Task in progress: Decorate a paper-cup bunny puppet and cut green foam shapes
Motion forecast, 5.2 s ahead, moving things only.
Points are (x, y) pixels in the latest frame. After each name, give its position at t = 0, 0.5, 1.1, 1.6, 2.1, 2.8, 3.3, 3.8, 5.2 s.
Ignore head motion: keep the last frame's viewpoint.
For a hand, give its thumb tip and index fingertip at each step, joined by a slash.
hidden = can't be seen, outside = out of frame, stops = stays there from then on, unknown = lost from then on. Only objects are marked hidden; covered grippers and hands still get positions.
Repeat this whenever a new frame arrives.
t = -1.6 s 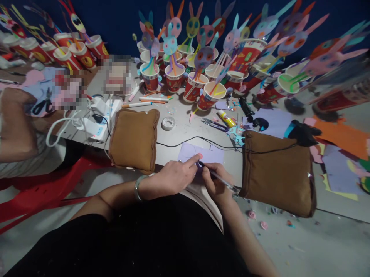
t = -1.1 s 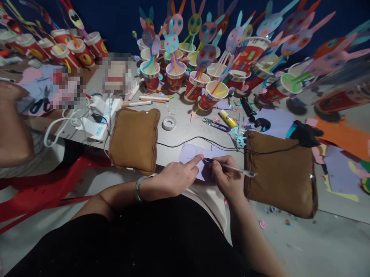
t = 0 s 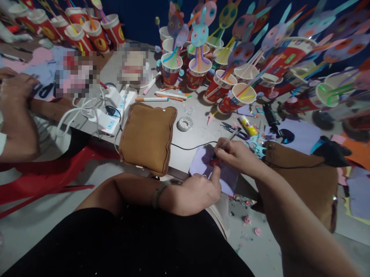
clear pen with black grip: (226, 145) (215, 141) (216, 142) (214, 144) (227, 142) (247, 165) (266, 217) (275, 257) (243, 206)
lavender sheet with traced circles: (213, 169) (213, 170) (213, 171) (213, 170) (214, 170) (214, 170) (220, 174) stops
small red cap: (215, 163) (215, 163) (214, 164) (214, 165) (215, 162) (215, 163) hidden hidden (229, 188)
left hand: (210, 184)/(213, 175) (211, 184)/(211, 176) (211, 185)/(211, 178) (212, 186)/(211, 180) (212, 185)/(211, 179) (205, 188)/(209, 180) (215, 184)/(213, 171) (214, 165)/(212, 160) (226, 191)/(224, 184)
right hand: (216, 150)/(219, 156) (208, 153)/(214, 158) (209, 154)/(213, 158) (209, 156)/(213, 159) (214, 152)/(219, 156) (230, 163)/(230, 168) (256, 202)/(255, 199) (261, 234)/(257, 226) (228, 198)/(231, 189)

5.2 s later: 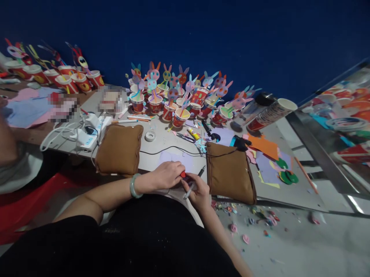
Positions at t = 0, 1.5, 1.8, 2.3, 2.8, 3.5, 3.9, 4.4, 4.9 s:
clear pen with black grip: (193, 185) (198, 176) (198, 177) (197, 177) (197, 177) (195, 178) (227, 176) (282, 187) (290, 170)
small red cap: (183, 175) (187, 172) (187, 172) (187, 172) (186, 171) (187, 170) (216, 167) hidden hidden
brown toast-shaped cushion: (119, 149) (112, 142) (109, 142) (106, 142) (103, 142) (121, 148) stops
left hand: (182, 177)/(181, 174) (108, 138)/(108, 140) (101, 136)/(104, 136) unknown
right hand: (183, 182)/(185, 175) (186, 173)/(188, 170) (185, 173)/(188, 171) (185, 173)/(188, 171) (185, 173)/(187, 171) (186, 173)/(188, 170) (217, 168)/(217, 165) (282, 180)/(281, 176) (291, 158)/(293, 170)

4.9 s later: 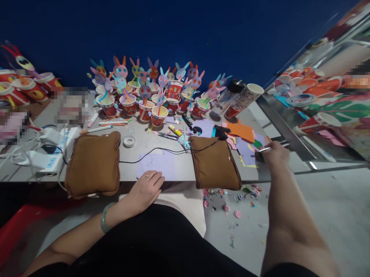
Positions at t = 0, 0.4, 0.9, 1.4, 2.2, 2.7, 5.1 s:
clear pen with black grip: (265, 149) (259, 143) hidden hidden (169, 173) (170, 176) (178, 172)
lavender sheet with traced circles: (156, 166) (156, 166) (155, 170) (150, 146) (143, 142) stops
left hand: (160, 187)/(164, 179) (158, 181)/(163, 178) (158, 182)/(161, 180) (138, 145)/(141, 143) (147, 158)/(147, 158) (153, 167)/(152, 154) unknown
right hand: (264, 138)/(267, 148) (255, 142)/(261, 145) unknown

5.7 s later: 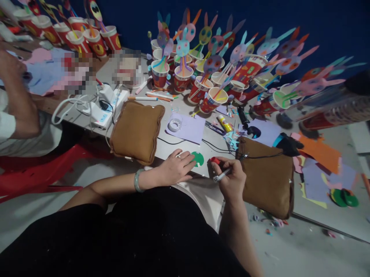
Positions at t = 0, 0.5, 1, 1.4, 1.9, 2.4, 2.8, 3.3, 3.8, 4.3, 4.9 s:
clear pen with black grip: (224, 173) (214, 169) (210, 165) (213, 166) (212, 165) (241, 155) (212, 137) (213, 132) (200, 133) (200, 134) (211, 138)
small red cap: (215, 161) (204, 156) (200, 156) stops
right hand: (212, 164)/(223, 168) (204, 160)/(212, 164) (197, 161)/(206, 160) (199, 160)/(210, 162) (199, 159)/(209, 162) (228, 145)/(219, 137) (200, 143)/(206, 150) (210, 124)/(211, 131) (193, 144)/(196, 146) (192, 146)/(196, 149) (200, 143)/(203, 148)

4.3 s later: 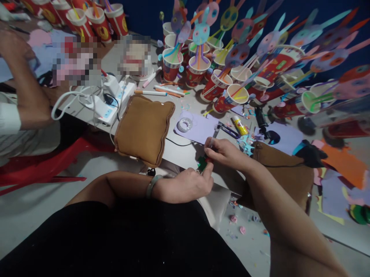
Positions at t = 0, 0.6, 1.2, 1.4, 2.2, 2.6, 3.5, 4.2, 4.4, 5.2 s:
clear pen with black grip: (214, 138) (226, 142) (239, 168) (236, 177) (219, 183) (234, 178) (227, 143) (233, 169) (228, 170) (227, 179)
left hand: (203, 178)/(204, 173) (202, 178)/(203, 173) (199, 177)/(208, 167) (199, 176)/(210, 162) (198, 174)/(209, 161) (195, 174)/(209, 160) (199, 178)/(205, 173) (197, 179)/(202, 173) (195, 180)/(198, 175) (190, 181)/(196, 176)
right hand: (204, 150)/(208, 153) (212, 148)/(215, 153) (222, 160)/(223, 166) (218, 165)/(219, 169) (206, 169)/(206, 168) (220, 168)/(218, 170) (213, 147)/(216, 153) (215, 161)/(218, 154) (209, 163)/(213, 155) (210, 169)/(214, 162)

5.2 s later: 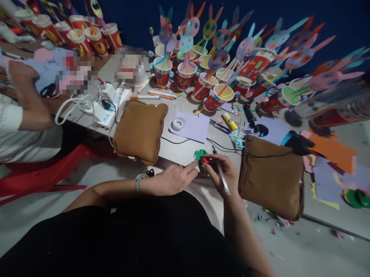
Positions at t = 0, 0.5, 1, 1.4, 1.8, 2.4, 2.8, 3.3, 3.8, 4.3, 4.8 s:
clear pen with black grip: (221, 171) (214, 169) (213, 172) (237, 168) (230, 171) (227, 174) (223, 180) (214, 181) (231, 168) (223, 148) (211, 139)
left hand: (187, 177)/(192, 171) (186, 177)/(193, 172) (191, 175)/(193, 170) (190, 173)/(192, 169) (188, 173)/(191, 169) (186, 173)/(191, 169) (190, 174)/(193, 169) (189, 174)/(195, 168) (189, 173)/(192, 171) (193, 174)/(200, 167) (194, 173)/(201, 164)
right hand: (204, 163)/(208, 156) (201, 162)/(203, 155) (200, 162)/(202, 156) (222, 160)/(218, 153) (216, 164)/(215, 163) (214, 165)/(213, 167) (210, 170)/(208, 169) (203, 170)/(202, 169) (217, 162)/(215, 165) (211, 148)/(213, 154) (203, 144)/(205, 148)

